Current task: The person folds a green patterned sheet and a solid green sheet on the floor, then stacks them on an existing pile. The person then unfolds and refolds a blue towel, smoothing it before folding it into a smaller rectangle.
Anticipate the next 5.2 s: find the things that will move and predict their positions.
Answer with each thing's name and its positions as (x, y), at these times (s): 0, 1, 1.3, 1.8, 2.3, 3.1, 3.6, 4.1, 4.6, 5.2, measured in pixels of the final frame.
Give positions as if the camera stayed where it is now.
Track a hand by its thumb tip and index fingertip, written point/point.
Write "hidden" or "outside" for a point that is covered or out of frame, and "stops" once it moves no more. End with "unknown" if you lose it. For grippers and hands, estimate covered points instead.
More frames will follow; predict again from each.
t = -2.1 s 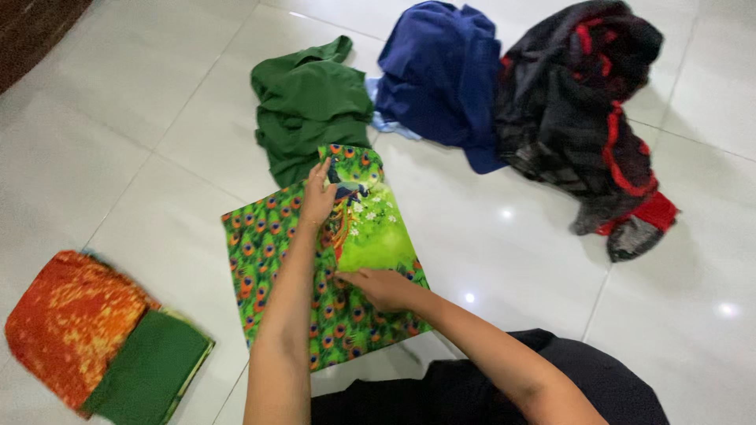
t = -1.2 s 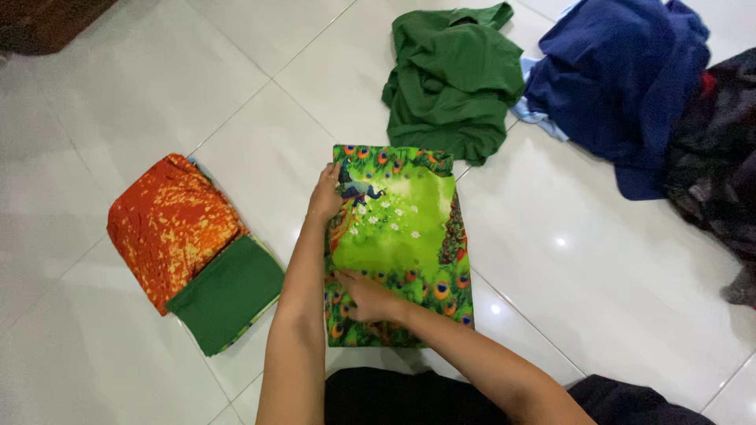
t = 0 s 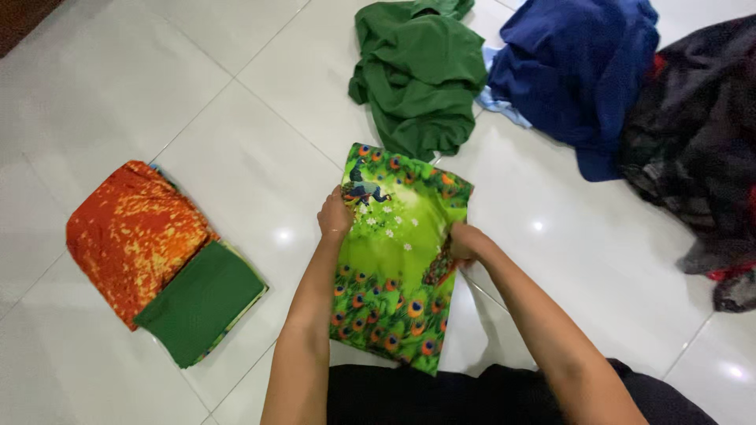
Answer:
green peacock-patterned sheet: (398, 254) (433, 262) (482, 260) (487, 261) (460, 255) (457, 249) (460, 251) (458, 251) (461, 256) (448, 254)
left hand: (347, 209)/(337, 185) (471, 262)/(464, 217) (469, 258)/(469, 222) (394, 275)/(387, 258) (358, 207)/(350, 197) (350, 207)/(351, 197) (377, 251)/(345, 226) (372, 303)/(348, 265) (399, 342)/(399, 318) (361, 317)/(367, 307)
right hand: (455, 258)/(454, 251) (537, 213)/(534, 199) (596, 234)/(605, 223) (567, 227)/(581, 208) (541, 242)/(562, 248) (542, 200)/(538, 182) (546, 235)/(543, 218) (562, 272)/(559, 254) (545, 308)/(554, 285) (546, 321)/(527, 303)

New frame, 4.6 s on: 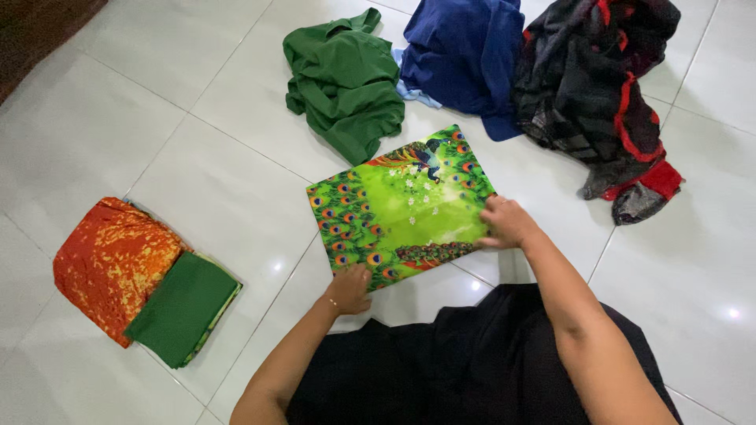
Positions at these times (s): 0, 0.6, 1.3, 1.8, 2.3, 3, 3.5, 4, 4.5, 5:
green peacock-patterned sheet: (406, 213) (397, 215) (392, 182) (395, 182) (390, 177) (387, 176) (394, 178) (392, 182) (391, 187) (440, 193)
left hand: (366, 298)/(363, 277) (332, 286)/(336, 277) (298, 211)/(298, 208) (308, 190)/(302, 190) (311, 201)/(297, 184) (321, 194)/(298, 180) (385, 190)/(375, 170) (346, 187)/(326, 174) (358, 210)/(329, 191) (436, 225)/(422, 173)
right hand: (483, 242)/(487, 222) (487, 254)/(470, 244) (471, 143)/(470, 136) (465, 131)/(473, 128) (472, 159)/(466, 140) (465, 158)/(465, 138) (391, 190)/(388, 166) (439, 158)/(455, 139) (454, 175)/(479, 161) (515, 189)/(511, 177)

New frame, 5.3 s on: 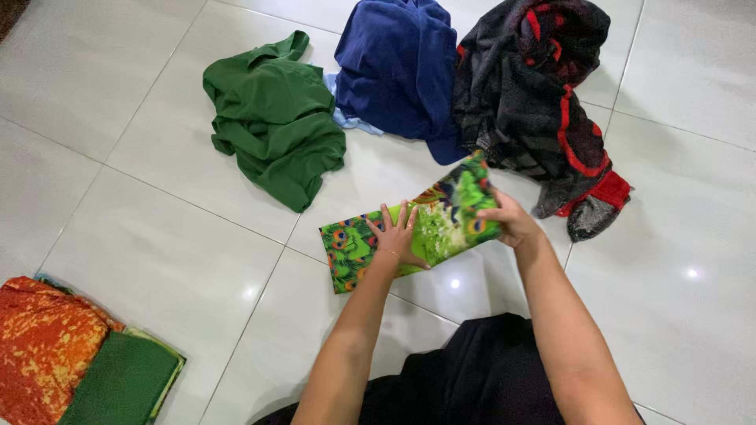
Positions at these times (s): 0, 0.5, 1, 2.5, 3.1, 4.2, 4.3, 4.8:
green peacock-patterned sheet: (423, 234) (389, 235) (383, 243) (375, 248) (351, 259) (133, 371) stops
left hand: (427, 271)/(414, 206) (371, 226)/(372, 215) (311, 230)/(341, 225) (354, 249)/(321, 242) (329, 265)/(314, 270) (112, 404)/(89, 415) (101, 406)/(70, 421) (144, 375)/(101, 376)
right hand: (480, 216)/(470, 186) (369, 252)/(380, 206) (337, 264)/(343, 228) (394, 237)/(418, 209) (379, 252)/(402, 228) (184, 331)/(155, 320) (186, 332)/(159, 321) (153, 357)/(132, 336)

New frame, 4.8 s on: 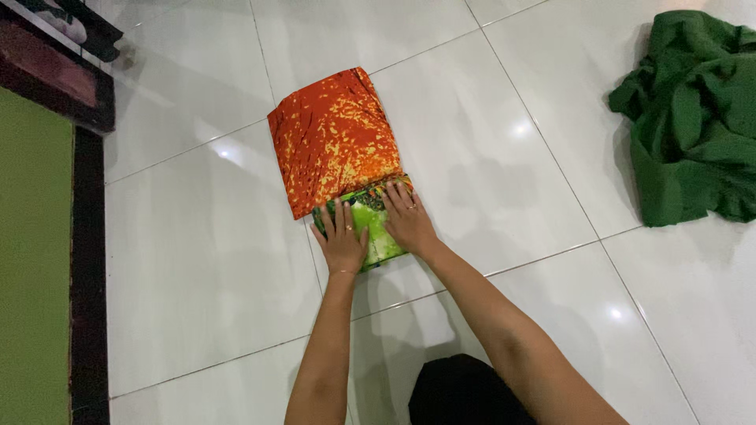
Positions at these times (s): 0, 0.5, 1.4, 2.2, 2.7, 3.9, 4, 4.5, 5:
green peacock-patterned sheet: (370, 224) (366, 226) (353, 232) stops
solid green sheet: (699, 139) (699, 139) (699, 139) (699, 139) (699, 139) (669, 258) (655, 260) (639, 254) (641, 256)
left hand: (366, 228)/(345, 203) (378, 239)/(341, 202) (369, 236)/(333, 201) (583, 253)/(602, 227) (605, 241)/(604, 216) (659, 342)/(676, 285) (639, 327)/(650, 266) (606, 339)/(602, 257) (639, 285)/(639, 272)
right hand: (385, 224)/(385, 194) (378, 231)/(385, 195) (445, 283)/(453, 248) (599, 324)/(648, 289) (591, 324)/(638, 292) (625, 318)/(621, 313) (629, 313)/(622, 317) (729, 304)/(707, 316) (715, 297)/(689, 284)

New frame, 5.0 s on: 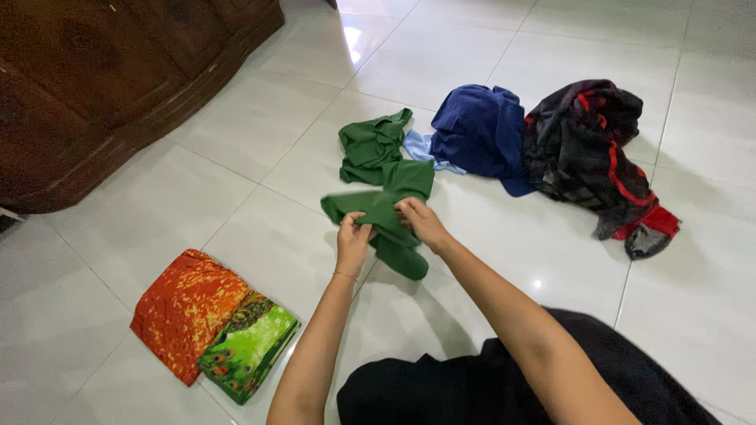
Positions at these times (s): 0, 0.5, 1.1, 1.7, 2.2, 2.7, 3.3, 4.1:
solid green sheet: (387, 215) (398, 196) (399, 142) (433, 125) (467, 124) (469, 128) (483, 104) (485, 120)
left hand: (369, 220)/(367, 215) (377, 149)/(369, 143) (336, 81)/(331, 83) (355, 76)/(353, 81) (448, 83)/(445, 81) (443, 128)/(433, 112) (445, 163)/(433, 151) (494, 147)/(458, 147)
right hand: (402, 205)/(395, 208) (412, 198)/(407, 189) (474, 114)/(473, 108) (494, 56)/(500, 58) (448, 97)/(443, 64) (462, 62)/(460, 57) (486, 16)/(482, 13) (468, 41)/(465, 37)

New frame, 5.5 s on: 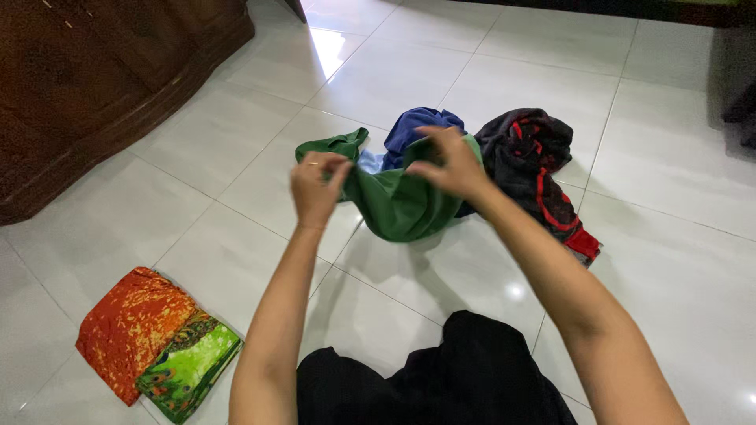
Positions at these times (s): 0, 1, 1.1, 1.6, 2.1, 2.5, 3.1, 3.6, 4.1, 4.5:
solid green sheet: (408, 198) (433, 182) (435, 181) (440, 191) (357, 210) (364, 213) (372, 235) (372, 237) (378, 245) (371, 242)
left hand: (349, 163)/(341, 161) (399, 264)/(393, 233) (408, 269)/(396, 240) (341, 239)/(337, 232) (243, 211)/(245, 207) (211, 212)/(217, 212) (228, 178)/(230, 179) (300, 194)/(295, 186) (371, 243)/(366, 227) (338, 247)/(321, 249)
right hand: (413, 171)/(422, 132) (449, 85)/(430, 81) (451, 75)/(432, 74) (491, 75)/(482, 76) (485, 156)/(489, 155) (496, 158)/(501, 157) (482, 148)/(484, 152) (453, 169)/(454, 171) (451, 222)/(457, 211) (457, 249)/(470, 246)

